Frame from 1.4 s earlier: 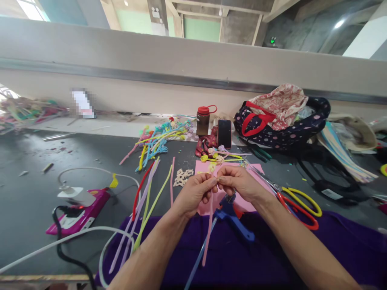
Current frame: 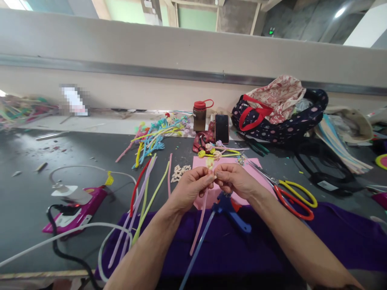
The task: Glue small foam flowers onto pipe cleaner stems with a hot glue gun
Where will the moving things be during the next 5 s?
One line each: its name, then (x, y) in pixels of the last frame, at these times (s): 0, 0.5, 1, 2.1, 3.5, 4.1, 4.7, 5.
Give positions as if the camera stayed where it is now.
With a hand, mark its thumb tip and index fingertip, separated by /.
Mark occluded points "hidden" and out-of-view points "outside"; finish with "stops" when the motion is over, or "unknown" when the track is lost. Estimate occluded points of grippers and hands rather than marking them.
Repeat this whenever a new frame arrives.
pink pipe cleaner with pale yellow flower: (204, 206) (204, 211) (203, 209) (195, 213) (197, 213) stops
blue hot glue gun: (226, 206) (226, 206) (226, 206) (260, 191) (252, 195) (250, 196) stops
right hand: (215, 173)/(218, 180) (216, 172)/(216, 177) (216, 174)/(219, 179) (264, 199)/(244, 197) (256, 208)/(240, 201) (254, 208)/(238, 203) stops

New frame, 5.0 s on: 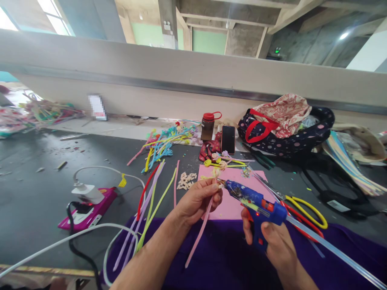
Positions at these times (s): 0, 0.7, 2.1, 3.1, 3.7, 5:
pink pipe cleaner with pale yellow flower: (206, 219) (202, 216) (208, 224) (201, 225) (200, 226) (199, 228)
blue hot glue gun: (256, 207) (271, 207) (231, 216) stops
left hand: (220, 186)/(218, 191) (216, 182)/(212, 189) (225, 188)/(222, 195) (229, 194)/(231, 203) (232, 201)/(233, 210) (233, 204)/(232, 215)
right hand: (261, 221)/(244, 214) (269, 218)/(253, 207) (233, 191)/(230, 187) (245, 188)/(242, 190) (245, 197)/(239, 199) (243, 202)/(241, 206)

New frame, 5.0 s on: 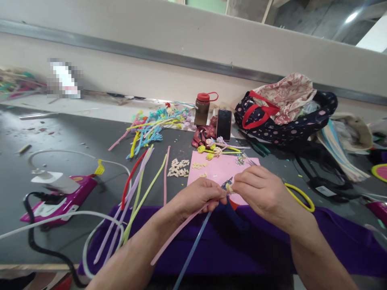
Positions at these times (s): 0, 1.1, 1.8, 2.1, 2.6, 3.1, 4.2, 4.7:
pink pipe cleaner with pale yellow flower: (189, 219) (188, 217) (188, 216) (198, 217) (197, 210) (207, 210) (198, 216) (210, 213)
left hand: (227, 193)/(226, 204) (223, 189)/(224, 200) (223, 189)/(224, 200) (216, 182)/(215, 196) (203, 166)/(203, 180) (209, 177)/(213, 183) (219, 188)/(214, 188) (218, 183)/(216, 185)
right hand: (238, 191)/(235, 195) (250, 186)/(233, 180) (247, 185)/(229, 182) (256, 176)/(248, 162) (230, 188)/(222, 183) (207, 198)/(205, 201) (225, 190)/(222, 189) (214, 193)/(213, 198)

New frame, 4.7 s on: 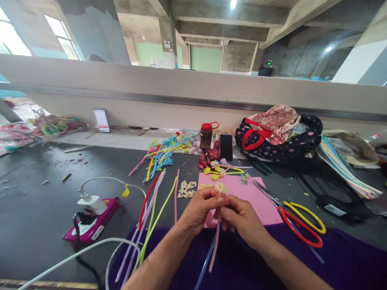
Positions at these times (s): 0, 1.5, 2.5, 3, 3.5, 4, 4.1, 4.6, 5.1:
pink pipe cleaner with pale yellow flower: (218, 228) (213, 225) stops
left hand: (223, 200)/(222, 202) (233, 210)/(231, 217) (231, 207)/(228, 213) (231, 207)/(231, 216) (230, 204)/(229, 213) stops
right hand: (220, 209)/(220, 215) (238, 218)/(230, 200) (239, 210)/(231, 190) (240, 212)/(233, 196) (240, 208)/(234, 195) stops

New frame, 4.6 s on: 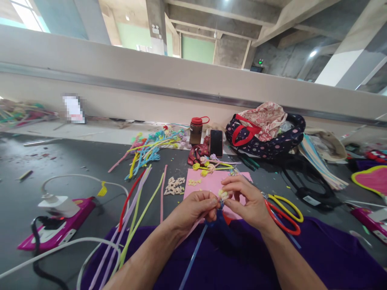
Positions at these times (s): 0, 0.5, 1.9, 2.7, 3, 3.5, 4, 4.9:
pink pipe cleaner with pale yellow flower: (197, 222) (197, 223) (201, 224) (195, 230) (198, 229) (201, 227) (170, 204) (153, 203)
left hand: (219, 200)/(218, 209) (219, 200)/(218, 208) (221, 208)/(221, 217) (217, 204)/(218, 213) (220, 203)/(221, 213) (221, 204)/(221, 214) (184, 178)/(186, 183) (167, 170)/(170, 173)
right hand: (226, 202)/(223, 193) (226, 202)/(223, 193) (228, 213)/(224, 193) (232, 201)/(226, 190) (236, 195)/(229, 188) (234, 197)/(227, 191) (227, 196)/(229, 199) (180, 182)/(179, 184)

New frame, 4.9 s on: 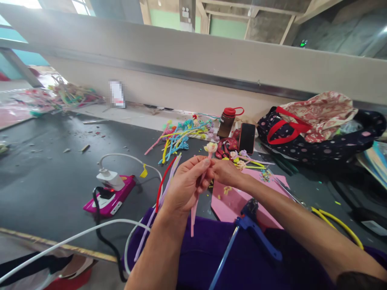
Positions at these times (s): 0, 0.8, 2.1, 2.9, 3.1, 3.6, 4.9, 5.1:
pink pipe cleaner with pale yellow flower: (197, 193) (201, 194) (216, 189) (218, 199) (220, 197) (223, 199) (222, 202) (222, 202)
small cream foam piece: hidden (222, 164) (239, 175) (235, 174) (236, 172) (236, 173) (237, 177) (238, 177)
left hand: (211, 161)/(212, 165) (219, 164)/(221, 170) (225, 166)/(227, 172) (232, 170)/(232, 175) (234, 171)/(232, 175) (236, 173)/(234, 177) (239, 175)/(236, 181) (240, 175)/(237, 181)
right hand: (211, 173)/(208, 175) (229, 171)/(222, 171) (244, 177)/(240, 179) (242, 178)/(237, 180) (241, 175)/(236, 173) (242, 175)/(236, 170) (241, 179)/(239, 180) (240, 179)/(242, 182)

